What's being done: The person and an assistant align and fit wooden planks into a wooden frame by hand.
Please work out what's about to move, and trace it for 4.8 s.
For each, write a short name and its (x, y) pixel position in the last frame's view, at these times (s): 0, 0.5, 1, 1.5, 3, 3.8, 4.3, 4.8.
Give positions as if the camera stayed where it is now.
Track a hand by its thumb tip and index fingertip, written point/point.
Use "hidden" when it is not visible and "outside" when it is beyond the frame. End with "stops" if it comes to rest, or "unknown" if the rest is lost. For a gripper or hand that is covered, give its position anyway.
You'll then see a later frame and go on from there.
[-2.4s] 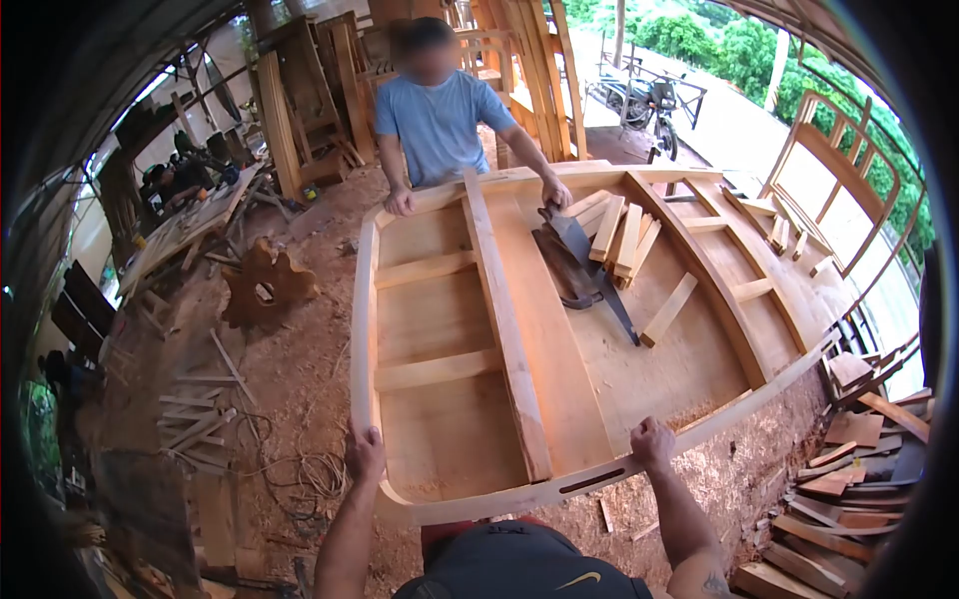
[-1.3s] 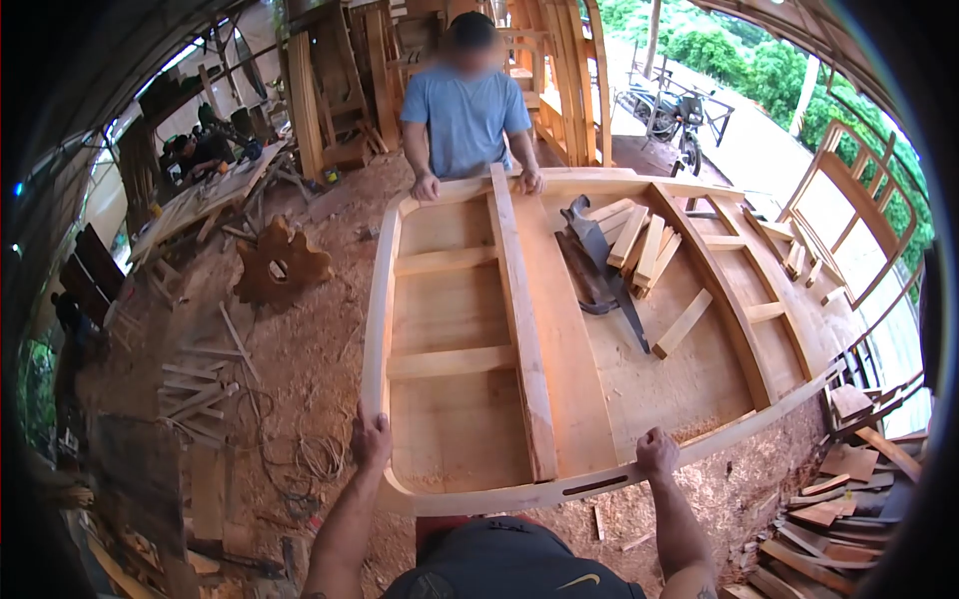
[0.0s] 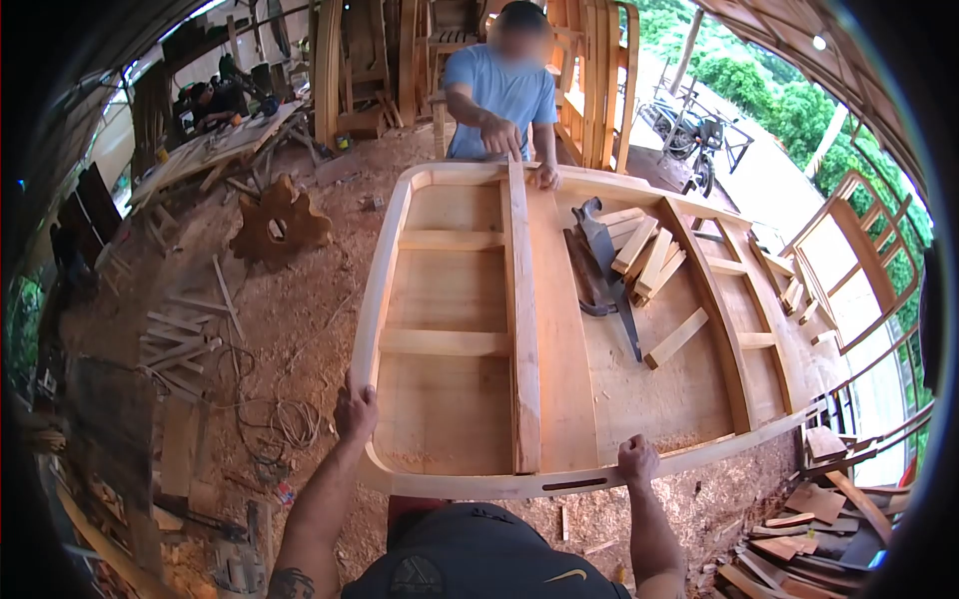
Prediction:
large wooden frame with rounded corners: (566, 314) (559, 312) (556, 318) (551, 317) (571, 314) (577, 327) stops
right hand: (630, 442)/(631, 444) (630, 442)/(630, 445) (603, 320)/(587, 311) (547, 183)/(547, 190) (648, 421)/(649, 435) stops

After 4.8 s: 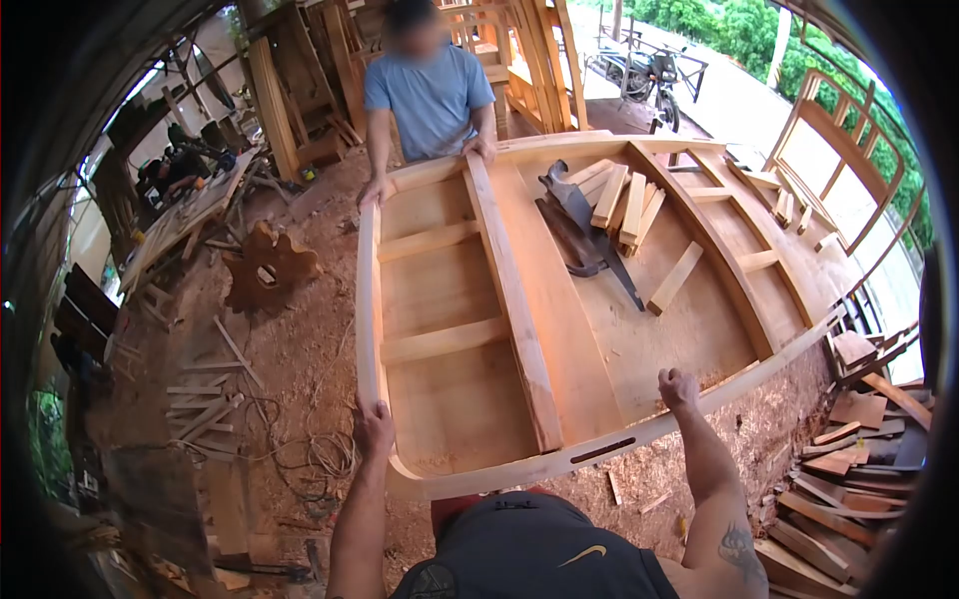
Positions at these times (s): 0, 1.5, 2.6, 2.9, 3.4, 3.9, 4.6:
large wooden frame with rounded corners: (572, 297) (569, 291) (568, 293) (574, 295) (574, 297) (565, 294) (539, 288)

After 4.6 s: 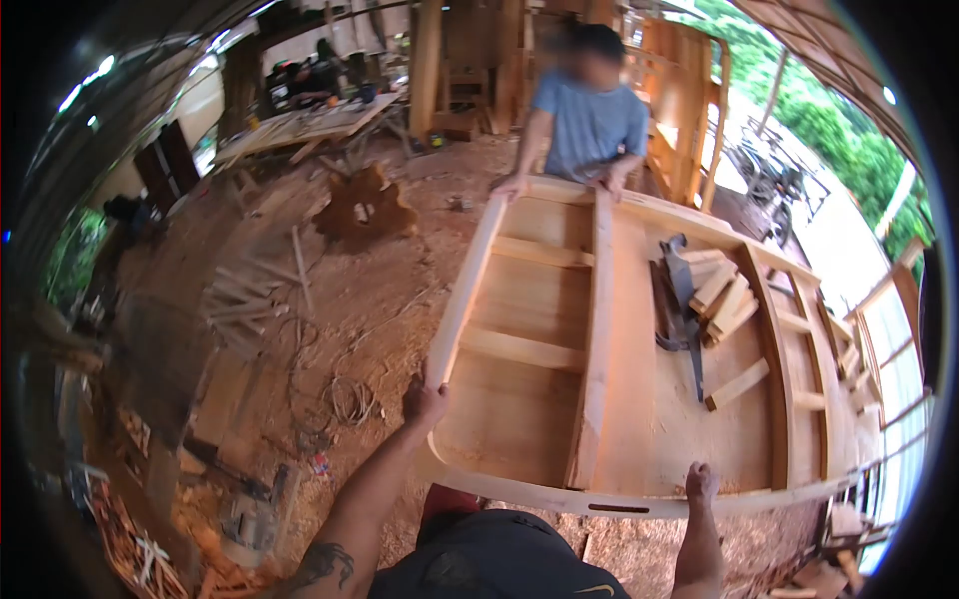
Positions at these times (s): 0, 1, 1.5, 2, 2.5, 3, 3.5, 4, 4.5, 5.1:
large wooden frame with rounded corners: (632, 341) (637, 350) (642, 349) (650, 356) stops

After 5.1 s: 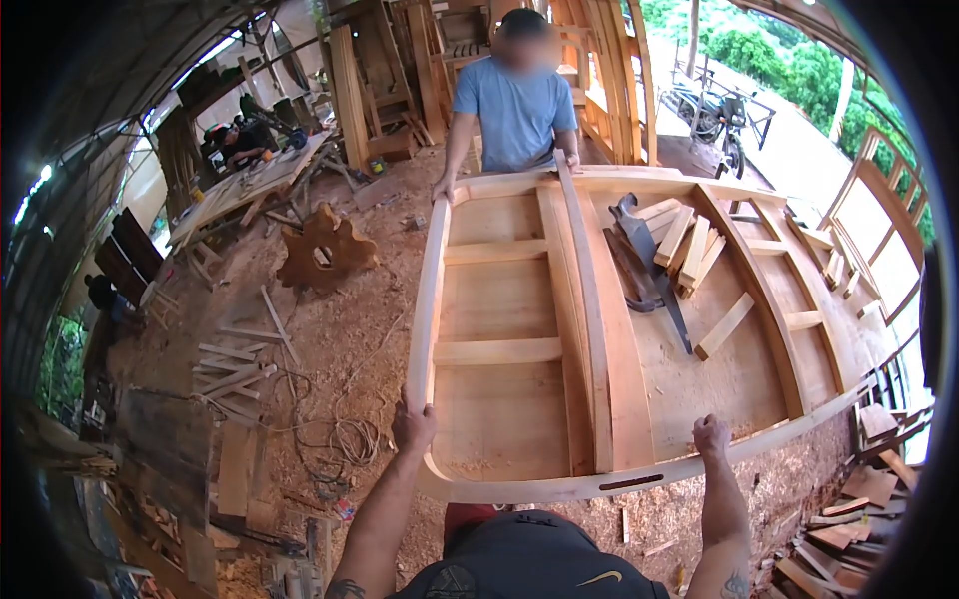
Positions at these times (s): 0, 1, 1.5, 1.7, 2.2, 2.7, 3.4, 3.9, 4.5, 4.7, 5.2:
large wooden frame with rounded corners: (622, 326) (648, 335) (655, 333) stops

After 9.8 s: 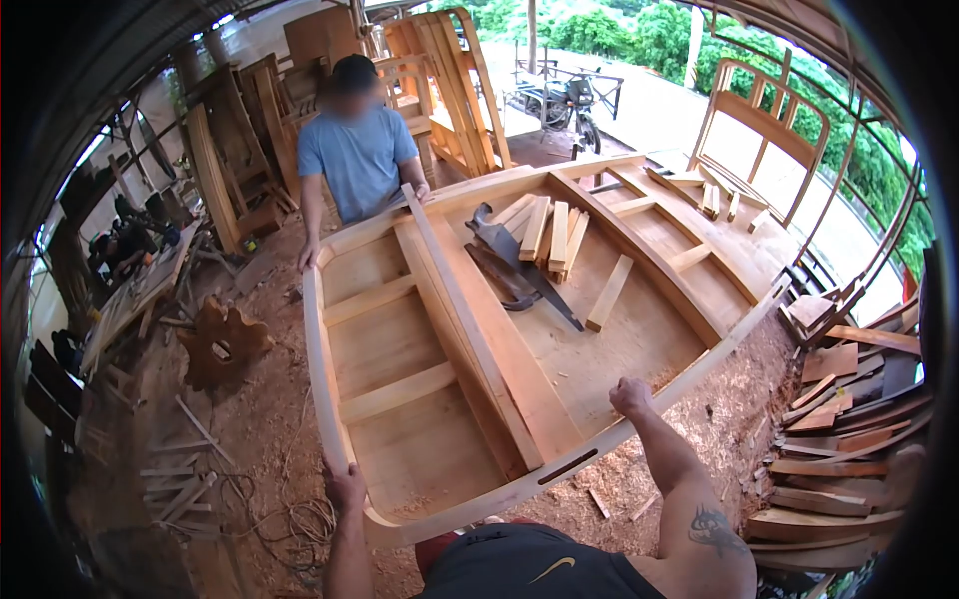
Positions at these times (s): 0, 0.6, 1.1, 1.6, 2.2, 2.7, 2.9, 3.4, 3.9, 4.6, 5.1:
large wooden frame with rounded corners: (520, 320) (519, 319) (519, 319) (519, 318) (518, 318) (518, 319) (517, 319) (481, 325) (478, 337) stops

